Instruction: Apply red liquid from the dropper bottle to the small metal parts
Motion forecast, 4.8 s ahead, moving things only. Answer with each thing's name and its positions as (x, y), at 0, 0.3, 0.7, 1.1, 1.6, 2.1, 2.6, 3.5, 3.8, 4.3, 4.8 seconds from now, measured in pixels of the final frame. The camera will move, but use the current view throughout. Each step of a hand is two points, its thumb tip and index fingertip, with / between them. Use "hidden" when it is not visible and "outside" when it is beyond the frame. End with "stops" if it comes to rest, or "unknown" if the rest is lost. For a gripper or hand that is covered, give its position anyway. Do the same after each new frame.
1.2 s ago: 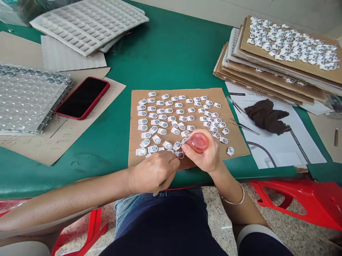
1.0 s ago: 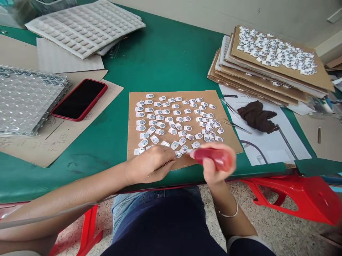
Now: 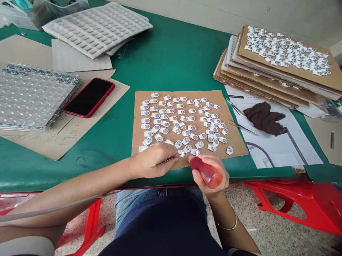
red liquid dropper bottle: (206, 171) (205, 171) (206, 172) (208, 158) (208, 162) (209, 159) (208, 160) (205, 160) (204, 160) (224, 156) (227, 105)
metal tweezers: (165, 162) (166, 162) (165, 162) (167, 158) (164, 159) (164, 158) (165, 158) (165, 156) (165, 157) (163, 159) (165, 140)
left hand: (175, 160)/(173, 166) (176, 160)/(174, 165) (176, 160)/(173, 166) (175, 158)/(174, 164) (175, 158)/(177, 162) (175, 158)/(177, 162) (173, 158)/(176, 162) (173, 158)/(177, 160) (173, 158)/(177, 161) (175, 158)/(176, 162) (177, 140)/(177, 142)
right hand: (191, 170)/(203, 161) (191, 170)/(203, 161) (192, 170)/(204, 161) (199, 156)/(204, 151) (198, 160)/(204, 153) (200, 157)/(205, 151) (199, 158)/(203, 152) (196, 160)/(201, 152) (195, 160)/(200, 152) (222, 154)/(223, 146) (237, 94)/(228, 90)

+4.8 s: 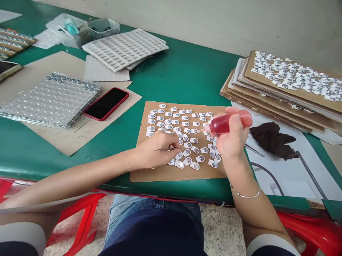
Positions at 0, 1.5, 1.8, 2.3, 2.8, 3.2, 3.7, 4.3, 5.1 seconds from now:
red liquid dropper bottle: (229, 123) (223, 127) (222, 127) (199, 135) (192, 138) (191, 138) (192, 138) stops
metal tweezers: (167, 149) (166, 152) (166, 153) (171, 180) (174, 186) (173, 186) (173, 185) stops
left hand: (178, 150)/(178, 153) (173, 154)/(176, 157) (173, 154)/(175, 158) (175, 167)/(173, 171) (179, 170)/(177, 173) (179, 170)/(176, 173) stops
right hand: (238, 113)/(231, 109) (227, 120)/(223, 116) (226, 121)/(222, 116) (192, 134)/(195, 130) (182, 141)/(186, 136) (182, 139)/(186, 136) (183, 138)/(186, 135) (183, 137)/(188, 134) (184, 139)/(189, 134)

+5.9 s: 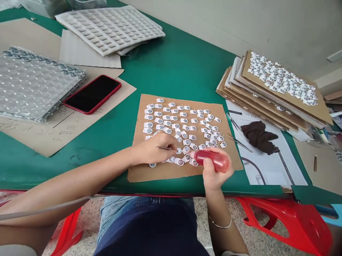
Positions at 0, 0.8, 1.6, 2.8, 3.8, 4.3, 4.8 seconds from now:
red liquid dropper bottle: (211, 160) (204, 159) (204, 162) (203, 162) (201, 162) (199, 162) (233, 159)
metal tweezers: (167, 148) (167, 150) (167, 150) (167, 150) (166, 145) (166, 145) (154, 131)
left hand: (172, 152)/(174, 157) (174, 152)/(176, 157) (174, 152)/(176, 157) (175, 152)/(178, 156) (172, 152)/(175, 155) (172, 152)/(175, 155) (174, 137)/(173, 136)
right hand: (204, 158)/(214, 150) (193, 158)/(205, 151) (194, 159)/(204, 153) (194, 160)/(203, 154) (192, 161)/(201, 154) (192, 161)/(201, 154) (246, 158)/(237, 157)

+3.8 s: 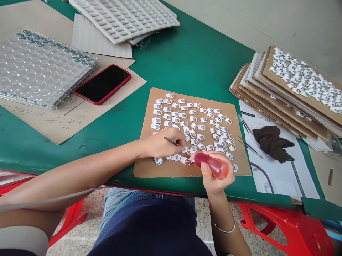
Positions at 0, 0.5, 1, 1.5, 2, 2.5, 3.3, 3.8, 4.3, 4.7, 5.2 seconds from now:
red liquid dropper bottle: (211, 164) (209, 164) (246, 164) (245, 160) (246, 160) (239, 128) (215, 110) (209, 111) (194, 117) stops
metal tweezers: (174, 142) (174, 142) (164, 126) (132, 87) (135, 84) (154, 122) (158, 136) (160, 138) (165, 151) stops
left hand: (180, 150)/(183, 153) (180, 150)/(183, 153) (184, 135)/(183, 134) (159, 95)/(152, 94) (162, 96)/(155, 95) (168, 124)/(169, 126) (170, 131)/(173, 134) (171, 131)/(171, 137) (173, 139)/(169, 143) stops
right hand: (201, 162)/(212, 156) (201, 162)/(212, 156) (262, 164)/(250, 162) (265, 161)/(243, 158) (267, 162)/(245, 159) (248, 121)/(237, 119) (213, 105)/(213, 105) (204, 108)/(207, 106) (185, 117)/(191, 112) stops

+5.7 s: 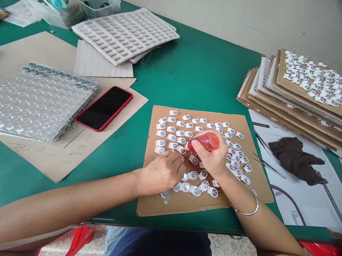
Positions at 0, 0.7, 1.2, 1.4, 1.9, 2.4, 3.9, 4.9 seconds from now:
red liquid dropper bottle: (203, 143) (205, 142) (206, 144) (205, 144) (209, 152) (213, 158) stops
metal tweezers: (172, 182) (170, 178) (167, 168) (168, 165) (172, 146) (168, 147) stops
left hand: (181, 167)/(177, 170) (179, 165)/(175, 170) (180, 159)/(178, 167) (180, 159)/(179, 166) (180, 151)/(180, 155) (179, 152)/(178, 155) stops
right hand: (193, 142)/(200, 137) (194, 141)/(202, 136) (193, 144)/(202, 139) (191, 145)/(200, 139) (198, 155)/(207, 140) (202, 157)/(210, 149) stops

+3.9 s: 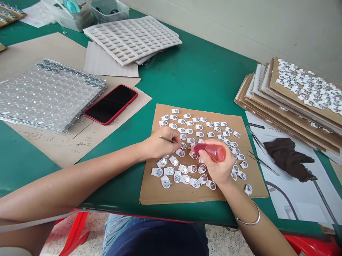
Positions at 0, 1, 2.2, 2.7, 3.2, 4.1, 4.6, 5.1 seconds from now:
red liquid dropper bottle: (209, 151) (209, 151) (206, 151) (214, 148) (215, 142) (203, 144) (183, 146) (181, 146)
metal tweezers: (170, 141) (170, 139) (170, 139) (171, 138) (146, 150) (151, 158) (162, 190) (163, 194)
left hand: (179, 145)/(180, 149) (179, 145)/(180, 148) (180, 145)/(179, 148) (181, 145)/(180, 147) (163, 152)/(164, 154) (158, 158)/(160, 164) (164, 174)/(162, 179) (167, 177)/(163, 183)
right hand: (199, 152)/(207, 144) (200, 151)/(207, 143) (197, 152)/(204, 143) (207, 147)/(211, 140) (214, 137)/(213, 134) (198, 141)/(200, 136) (173, 144)/(179, 139) (170, 147)/(176, 141)

